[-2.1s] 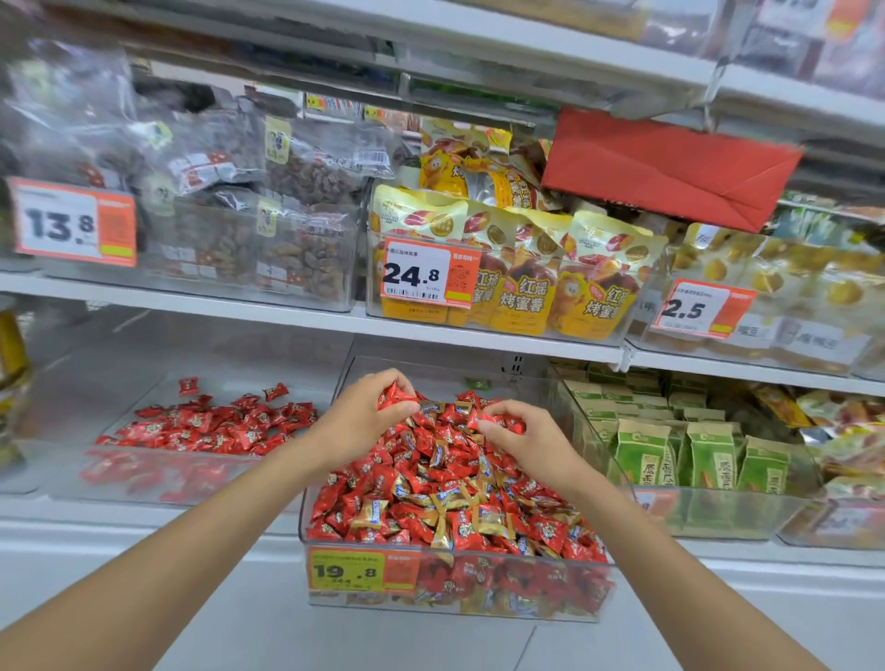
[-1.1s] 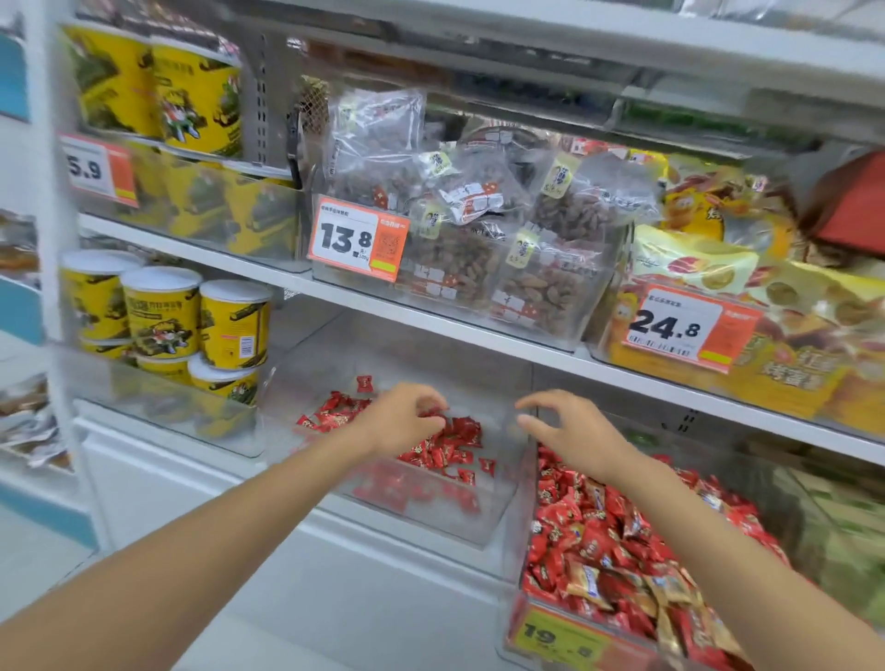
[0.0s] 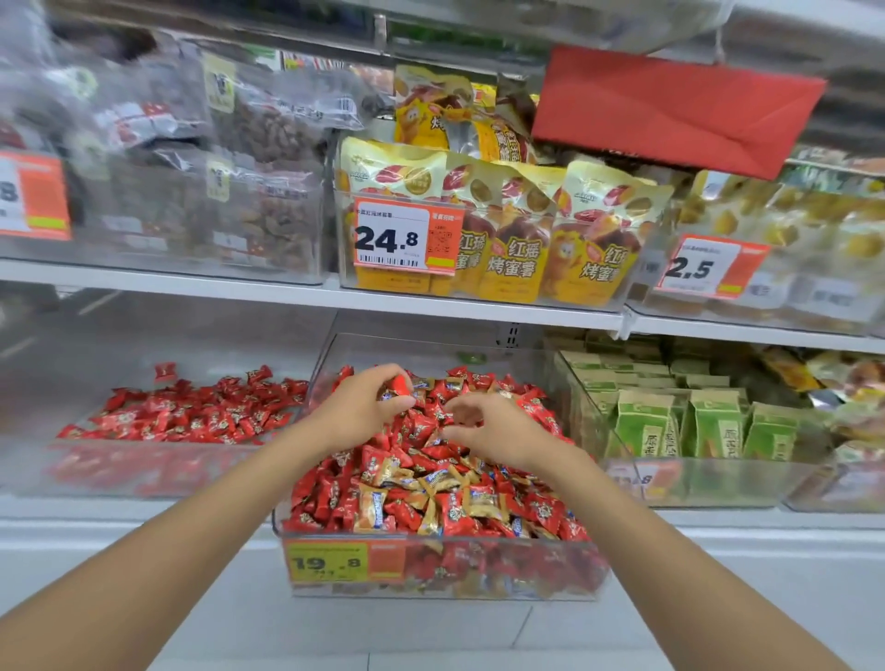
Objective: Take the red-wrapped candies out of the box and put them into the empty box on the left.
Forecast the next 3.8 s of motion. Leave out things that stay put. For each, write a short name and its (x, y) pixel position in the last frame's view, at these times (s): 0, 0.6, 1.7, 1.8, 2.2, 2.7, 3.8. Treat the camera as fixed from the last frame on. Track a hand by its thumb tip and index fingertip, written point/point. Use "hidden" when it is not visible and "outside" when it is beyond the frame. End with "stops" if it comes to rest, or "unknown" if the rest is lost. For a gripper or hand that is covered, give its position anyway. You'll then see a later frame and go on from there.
handful of red-wrapped candies: (398, 387) (390, 413) (410, 438) (407, 424) (388, 412) (379, 409) (455, 464)
handful of red-wrapped candies: hidden (492, 398) (515, 412) (518, 413) (470, 477) (553, 408) (550, 468)
left hand: (417, 396)/(410, 399) (401, 416)/(403, 418) (436, 458)/(417, 453) (436, 441)/(418, 442) (425, 426)/(416, 422) (417, 417)/(409, 413) (480, 491)/(474, 477)
right hand: (438, 431)/(440, 406) (473, 402)/(462, 395) (496, 414)/(483, 412) (497, 416)/(485, 413) (437, 507)/(438, 483) (525, 409)/(523, 416) (513, 482)/(537, 496)

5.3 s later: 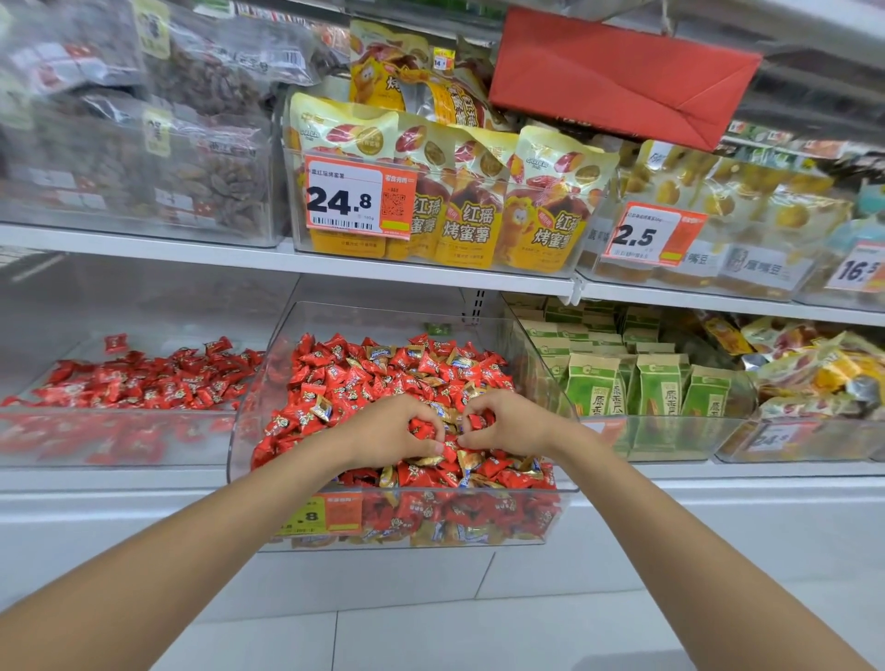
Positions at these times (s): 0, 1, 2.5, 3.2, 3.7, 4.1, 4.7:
handful of red-wrapped candies: (422, 429) (122, 327) hidden hidden hidden hidden hidden
handful of red-wrapped candies: (478, 421) (278, 326) hidden hidden hidden hidden hidden
handful of red-wrapped candies: hidden hidden hidden hidden (346, 375) (345, 371) (358, 402)
left hand: (451, 448)/(447, 452) (147, 336)/(140, 341) (395, 415)/(399, 404) (360, 377)/(365, 363) (377, 385)/(365, 391) (360, 367)/(376, 364) (381, 412)/(405, 414)
right hand: (456, 441)/(469, 441) (251, 340)/(253, 336) (467, 411)/(469, 414) (469, 384)/(450, 379) (458, 382)/(441, 387) (407, 420)/(415, 431) (417, 450)/(436, 444)

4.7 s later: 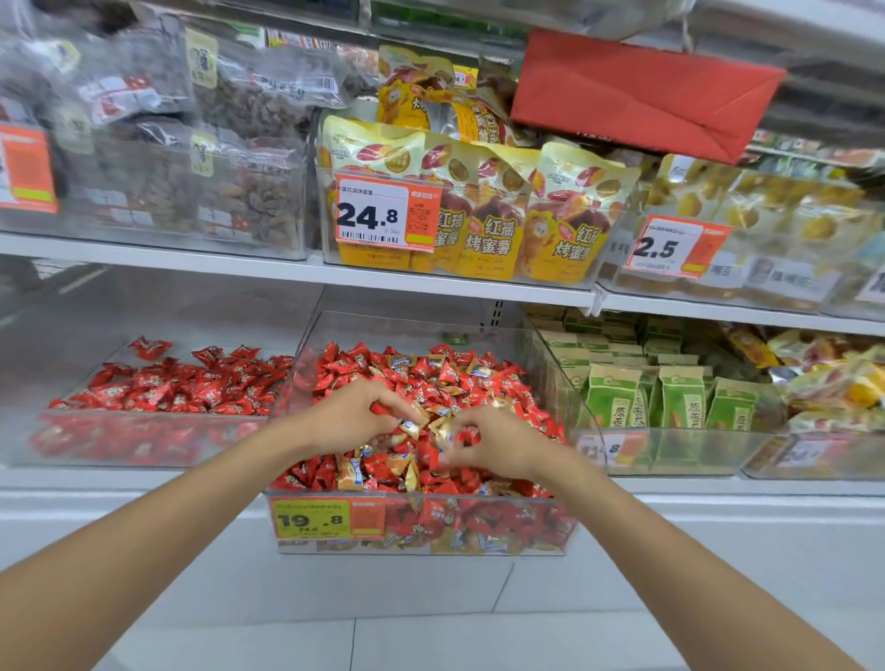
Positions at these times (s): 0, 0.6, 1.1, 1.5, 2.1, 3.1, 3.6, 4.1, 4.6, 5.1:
handful of red-wrapped candies: (382, 410) (397, 433) (383, 395) (415, 436) (408, 408) (405, 406) (388, 412) (393, 406) (372, 386) (124, 326)
handful of red-wrapped candies: (467, 436) (475, 445) (508, 396) (497, 439) (521, 407) (510, 410) (487, 450) (497, 415) (491, 387) (252, 326)
left hand: (403, 420)/(427, 423) (417, 459)/(414, 449) (415, 407)/(397, 410) (442, 454)/(435, 443) (426, 421)/(428, 405) (420, 416)/(430, 404) (406, 427)/(415, 409) (409, 419)/(416, 404) (390, 391)/(395, 386) (144, 332)/(146, 325)
right hand: (439, 458)/(457, 452) (445, 475)/(457, 461) (486, 407)/(491, 404) (468, 469)/(491, 457) (492, 416)/(503, 423) (477, 428)/(472, 414) (456, 476)/(468, 456) (473, 438)/(470, 418) (463, 396)/(455, 386) (229, 330)/(230, 321)

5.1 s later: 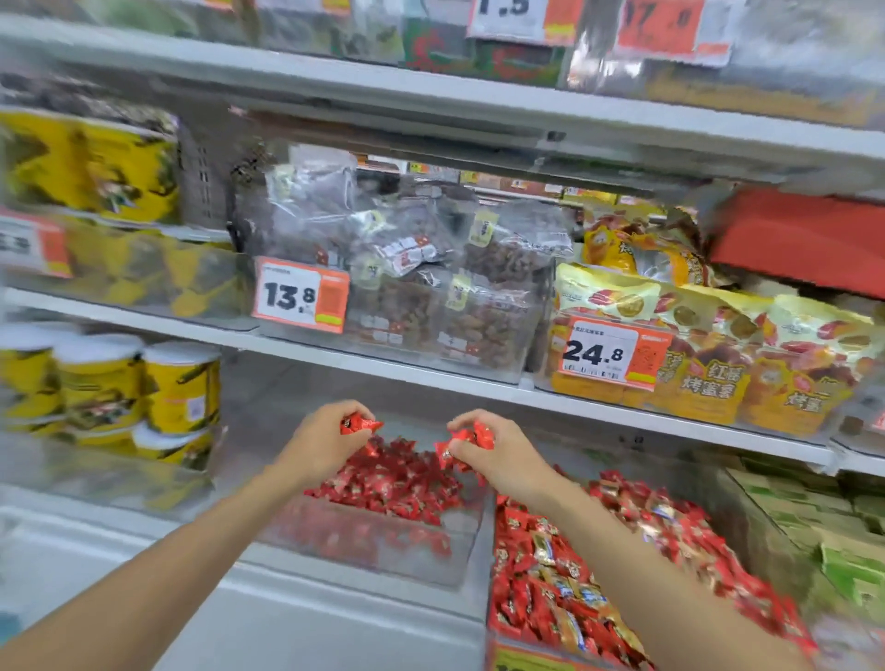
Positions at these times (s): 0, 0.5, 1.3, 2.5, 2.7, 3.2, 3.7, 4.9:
handful of red-wrapped candies: hidden hidden hidden hidden hidden (594, 567) (596, 547) (588, 546)
left hand: (370, 433)/(378, 428) (437, 477)/(439, 454) (587, 571)/(611, 563) (655, 655)/(635, 623) (632, 645)/(625, 611) (638, 627)/(633, 610) (623, 567)/(615, 560) (602, 567)/(602, 560)
right hand: (450, 443)/(448, 433) (529, 477)/(522, 446) (700, 590)/(682, 562) (699, 564)/(673, 559) (706, 570)/(682, 572) (669, 667)/outside outside (696, 575)/(689, 579)

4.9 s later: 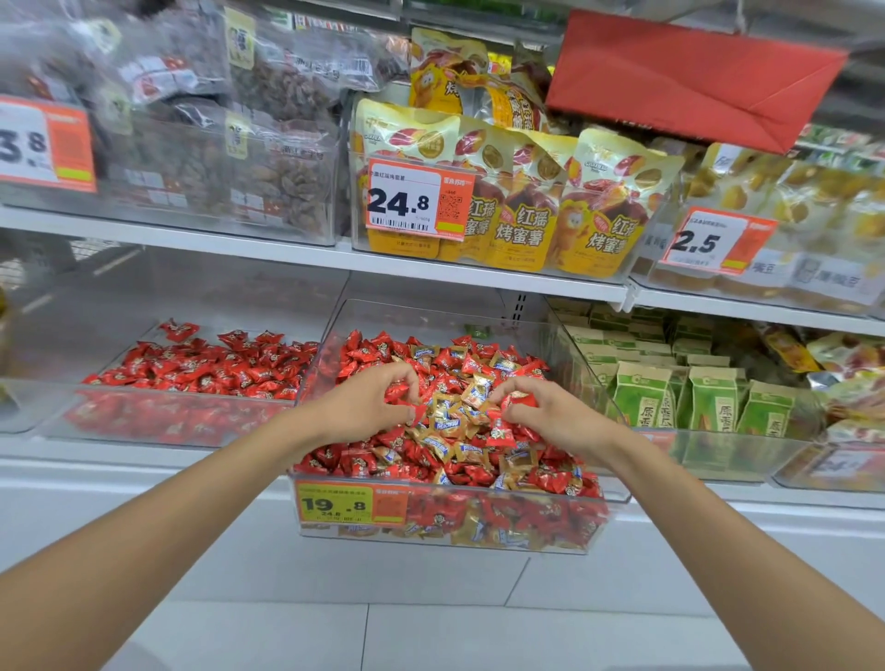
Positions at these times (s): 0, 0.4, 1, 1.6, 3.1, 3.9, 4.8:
handful of red-wrapped candies: (401, 394) (416, 435) (418, 393) (427, 407) (420, 397) (423, 365) (396, 371)
handful of red-wrapped candies: (519, 400) (490, 448) (513, 398) (540, 385) (534, 398) (520, 387) (528, 404)
left hand: (415, 410)/(412, 404) (435, 471)/(434, 455) (425, 402)/(444, 401) (456, 429)/(440, 430) (455, 408)/(442, 412) (423, 371)/(441, 368) (424, 388)/(422, 376)
right hand: (499, 406)/(491, 410) (454, 480)/(471, 460) (497, 417)/(478, 379) (525, 380)/(516, 378) (505, 410)/(509, 395) (495, 396)/(501, 387) (504, 420)/(513, 408)

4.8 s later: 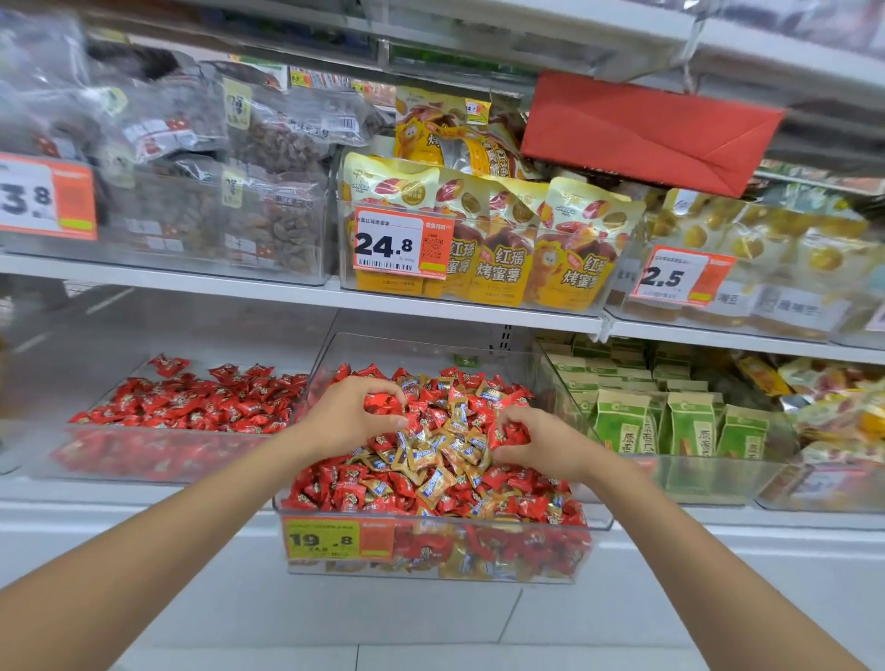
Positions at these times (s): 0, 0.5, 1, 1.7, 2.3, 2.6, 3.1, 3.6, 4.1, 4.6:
handful of red-wrapped candies: (383, 404) (378, 421) (321, 388) hidden hidden hidden hidden hidden hidden hidden
handful of red-wrapped candies: (512, 433) (498, 441) (468, 399) hidden hidden hidden hidden hidden hidden hidden
handful of red-wrapped candies: hidden hidden hidden hidden hidden hidden (367, 382) (370, 376) (391, 389) (410, 416)
left hand: (410, 420)/(408, 408) (406, 432)/(406, 419) (352, 405)/(349, 384) (191, 375)/(186, 342) (389, 399)/(399, 384) (385, 449)/(390, 434) (388, 386)/(378, 385) (387, 389)/(387, 388) (410, 388)/(412, 394) (417, 424)/(417, 417)
right hand: (489, 449)/(497, 437) (472, 460)/(484, 447) (441, 410)/(448, 403) (224, 379)/(239, 347) (471, 406)/(462, 406) (496, 416)/(485, 415) (411, 409)/(400, 392) (455, 384)/(456, 392) (461, 436)/(452, 436) (506, 407)/(490, 403)

